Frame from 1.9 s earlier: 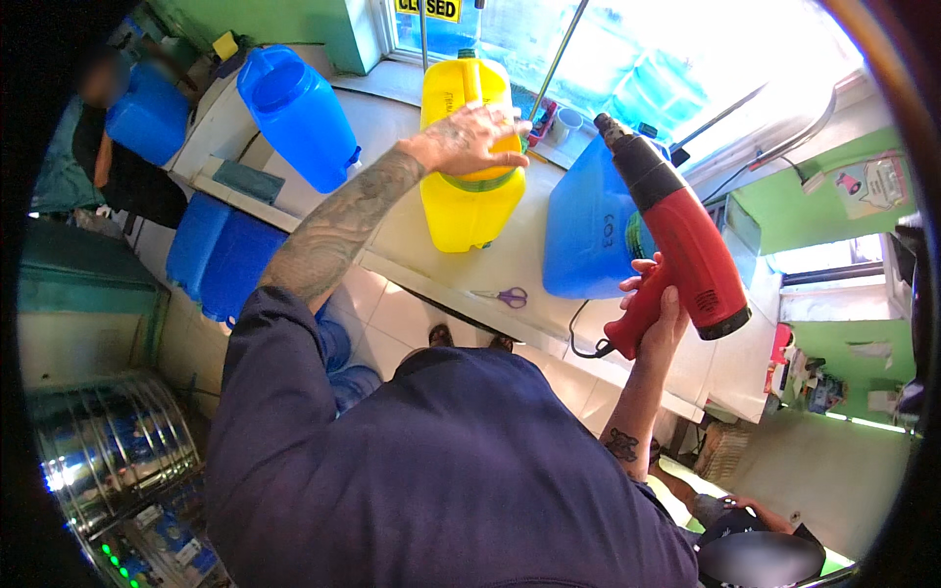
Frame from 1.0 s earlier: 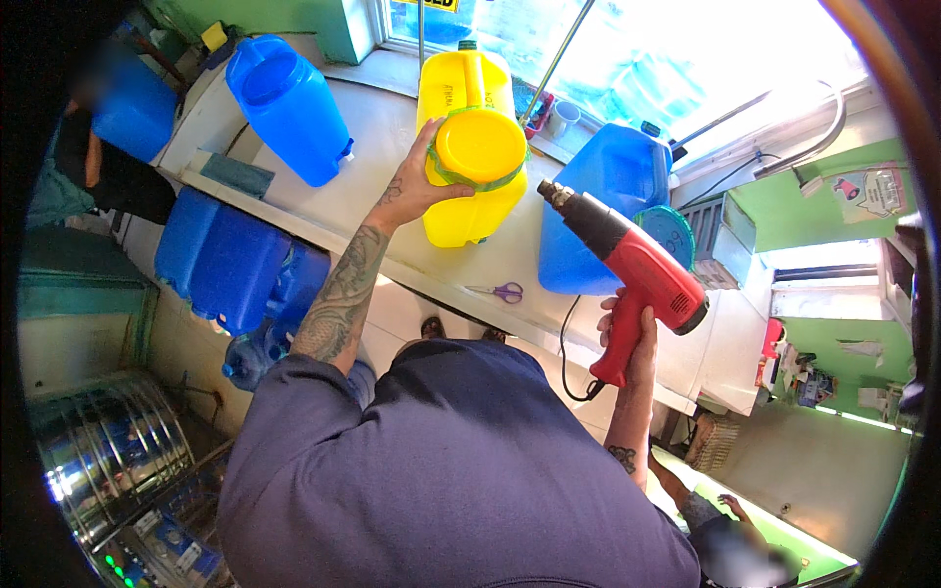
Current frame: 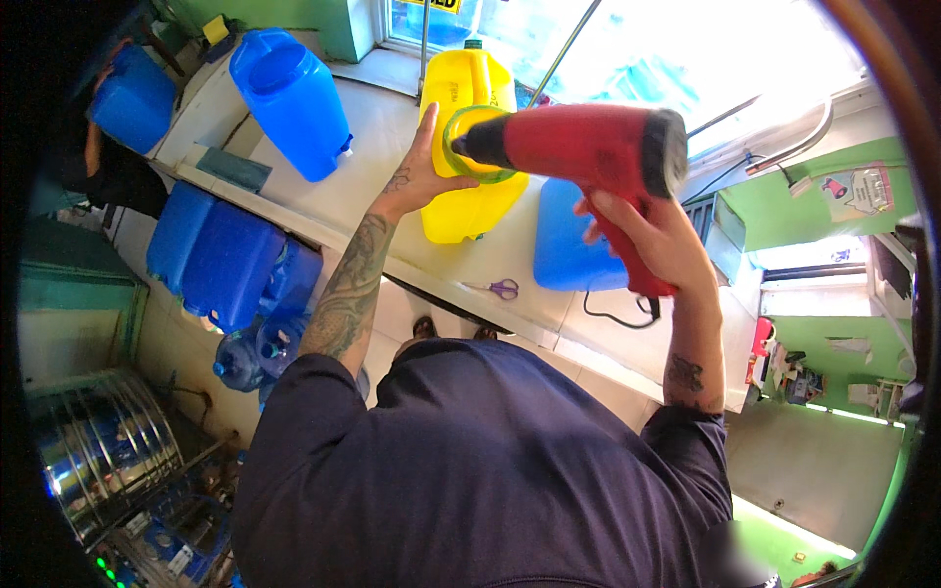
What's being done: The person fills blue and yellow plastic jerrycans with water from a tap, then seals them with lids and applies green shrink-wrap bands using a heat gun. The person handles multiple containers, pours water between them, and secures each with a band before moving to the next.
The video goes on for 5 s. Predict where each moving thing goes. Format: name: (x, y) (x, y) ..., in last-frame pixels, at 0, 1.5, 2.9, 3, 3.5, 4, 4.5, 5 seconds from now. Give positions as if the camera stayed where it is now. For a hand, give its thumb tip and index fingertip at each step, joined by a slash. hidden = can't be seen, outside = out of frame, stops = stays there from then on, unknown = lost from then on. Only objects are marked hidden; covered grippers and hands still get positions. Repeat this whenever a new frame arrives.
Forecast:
red and black heat gun: (588, 153) (663, 287) (765, 297) (764, 266) (758, 270) (758, 364) (758, 362) (755, 281)
left hand: (473, 183)/(433, 106) (448, 106)/(441, 90) (632, 268)/(617, 205) (633, 264)/(618, 202) (634, 264)/(603, 191) (644, 209)/(634, 177) (633, 221)/(621, 203) (620, 240)/(587, 216)
right hand: (598, 197)/(587, 180) (658, 326)/(635, 301) (771, 315)/(746, 310) (772, 274)/(747, 272) (761, 287)/(743, 276) (753, 392)/(736, 375) (748, 394)/(734, 370) (743, 303)/(740, 290)

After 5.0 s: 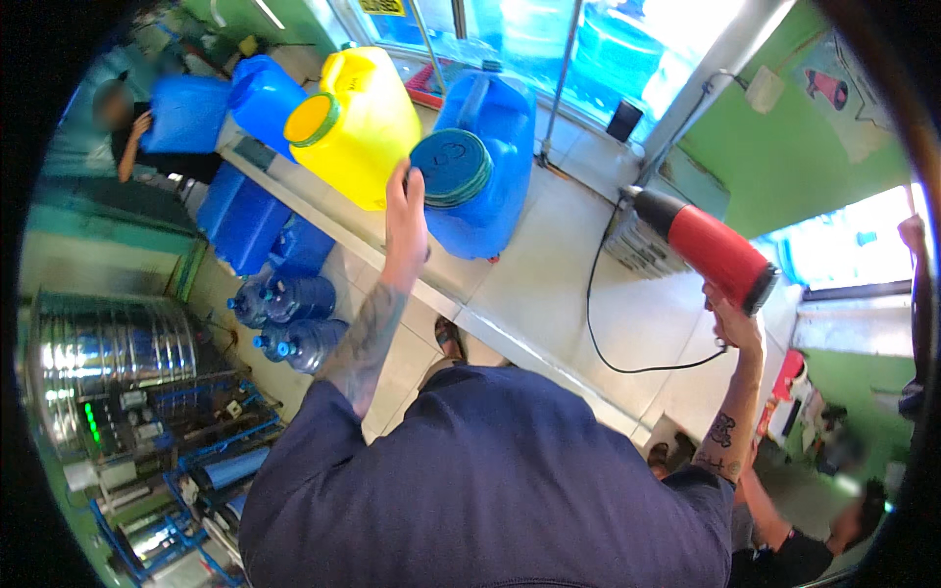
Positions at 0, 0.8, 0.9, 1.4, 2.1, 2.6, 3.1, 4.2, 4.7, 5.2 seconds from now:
red and black heat gun: (709, 250) (691, 203) stops
blue jerrycan with green-banded lid: (476, 162) (476, 162) (476, 162) (482, 164) (471, 197) (487, 199) (512, 200) (494, 158) (535, 272) (688, 391)
left hand: (409, 175)/(407, 163) (428, 197)/(414, 132) (421, 211)/(401, 145) (454, 230)/(428, 150) (450, 225)/(436, 137) (461, 229)/(439, 136) (462, 215)/(472, 139) (496, 68)/(507, 76) (487, 171)/(496, 177) (689, 341)/(688, 322)
right hand: (707, 293)/(708, 276) (723, 233)/(730, 200) (715, 221)/(727, 195) (468, 146)/(478, 131) (394, 136)/(428, 94) (491, 125)/(495, 125) (491, 138)/(498, 130) (437, 211)/(453, 163) (554, 365)/(574, 285) (743, 427)/(763, 408)

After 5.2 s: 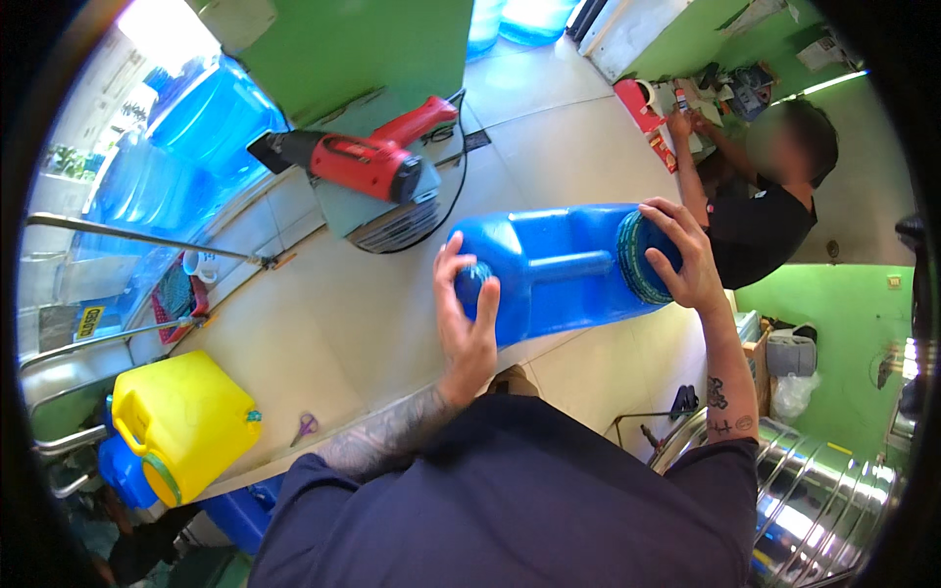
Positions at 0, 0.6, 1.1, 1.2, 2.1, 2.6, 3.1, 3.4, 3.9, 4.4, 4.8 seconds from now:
yellow jerrycan with green band: (184, 423) (184, 423) (184, 423) (184, 423) (178, 418) (192, 393) (224, 380) (264, 366) (292, 371) (295, 371) (297, 360)
blue jerrycan with green-banded lid: (566, 270) (612, 169) (596, 67) (594, 56) (602, 46) stops
left hand: (493, 280)/(474, 260) (660, 72)/(628, 42) (482, 250)/(447, 214) (414, 338)/(379, 319) (146, 484)/(131, 464) (158, 478)/(152, 442) (192, 462)/(186, 429) (240, 463)/(232, 421) (327, 452)/(265, 425) (319, 452)/(248, 415) (344, 440)/(256, 413)
right hand: (647, 252)/(646, 209) (661, 211)/(683, 171) (649, 58)/(652, 38) (655, 46)/(654, 30) (174, 497)/(148, 482) (149, 451)/(138, 432) (175, 421)/(172, 405) (229, 371)/(233, 356) (287, 389)/(272, 356) (257, 415)/(242, 358) (229, 355)/(228, 296)

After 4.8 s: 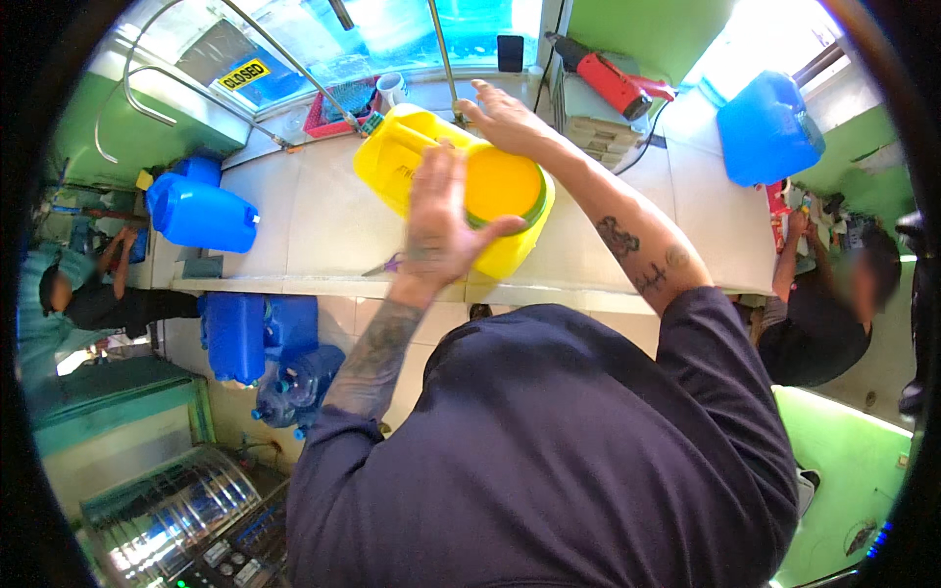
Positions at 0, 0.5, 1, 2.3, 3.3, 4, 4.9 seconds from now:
yellow jerrycan with green band: (454, 188) (445, 172) (451, 172) (749, 192) (761, 181) (769, 153) (754, 110)
left hand: (514, 219)/(460, 148) (525, 238)/(523, 176) (398, 130)/(399, 97) (738, 143)/(727, 109) (783, 236)/(781, 179) (788, 207)/(782, 155) (746, 184)/(758, 148)
right hand: (457, 110)/(473, 86) (481, 151)/(489, 114) (489, 166)/(506, 142) (809, 205)/(797, 202) (783, 148)/(782, 145) (790, 106)/(788, 97) (674, 400)/(667, 400)

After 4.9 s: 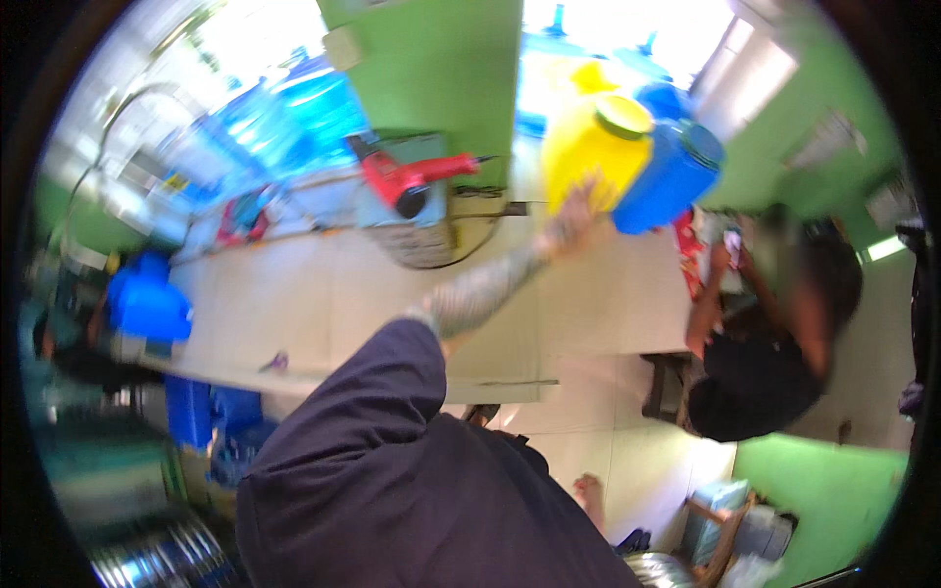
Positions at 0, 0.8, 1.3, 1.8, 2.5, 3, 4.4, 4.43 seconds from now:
yellow jerrycan with green band: (595, 144) (546, 150) stops
bright blue jerrycan: (150, 309) (150, 309) (150, 309) (150, 309) (151, 300) (166, 303) (186, 297) (190, 292)
blue jerrycan with black marking: (147, 269) (147, 269) (147, 269) (147, 269) (147, 269) (147, 269) (128, 303) (129, 302)
round blue screw lid: (117, 300) (117, 300) (117, 300) (117, 300) (134, 313) (150, 325) (183, 319) (187, 315)
left hand: (602, 238)/(609, 190) (348, 477)/(355, 481) (280, 483)/(283, 485) (170, 368)/(160, 360) (142, 335)/(138, 319) (133, 296)/(137, 292) (120, 292)/(114, 283) (121, 294)/(115, 284)
right hand: (582, 474)/(576, 475) (387, 381)/(396, 376) (384, 420)/(396, 425) (276, 367)/(285, 366) (140, 294)/(140, 273) (156, 294)/(156, 270) (184, 289)/(186, 268) (190, 286)/(191, 265)

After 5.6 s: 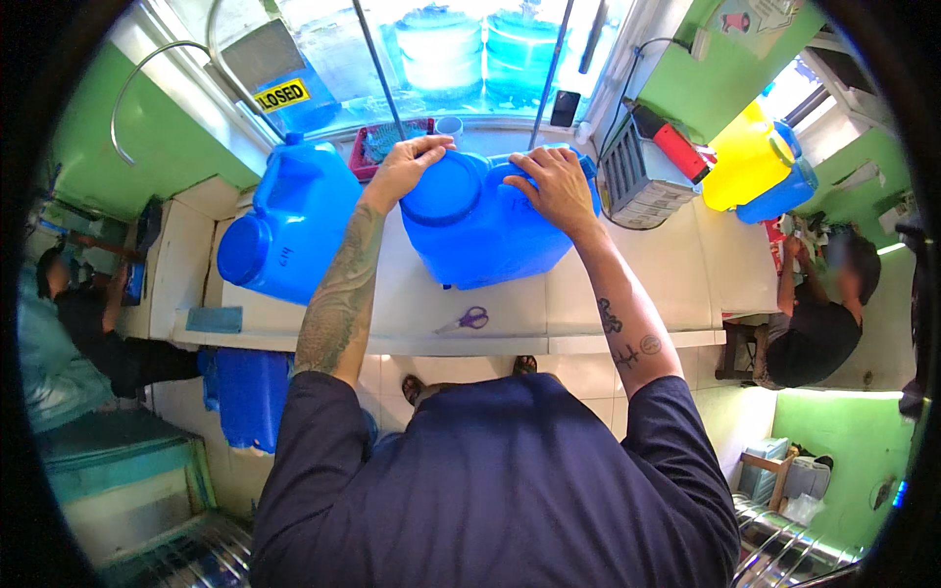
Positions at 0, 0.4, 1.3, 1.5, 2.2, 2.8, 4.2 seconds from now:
bright blue jerrycan: (496, 218) (503, 205) (516, 210) (521, 211) (522, 228) (555, 235) (505, 184)
round blue screw lid: (443, 187) (434, 185) (405, 135) (517, 218) (573, 330) stops
left hand: (445, 150)/(449, 142) (557, 279)/(537, 226) (452, 148)/(397, 119) (528, 187)/(522, 151) (545, 216)/(534, 187) (451, 227)/(464, 222) (501, 160)/(469, 144)
right hand: (506, 181)/(513, 159) (503, 178)/(510, 155) (495, 167)/(502, 135) (533, 196)/(529, 173) (619, 314)/(624, 308) (639, 288)/(671, 266) (536, 202)/(545, 182)

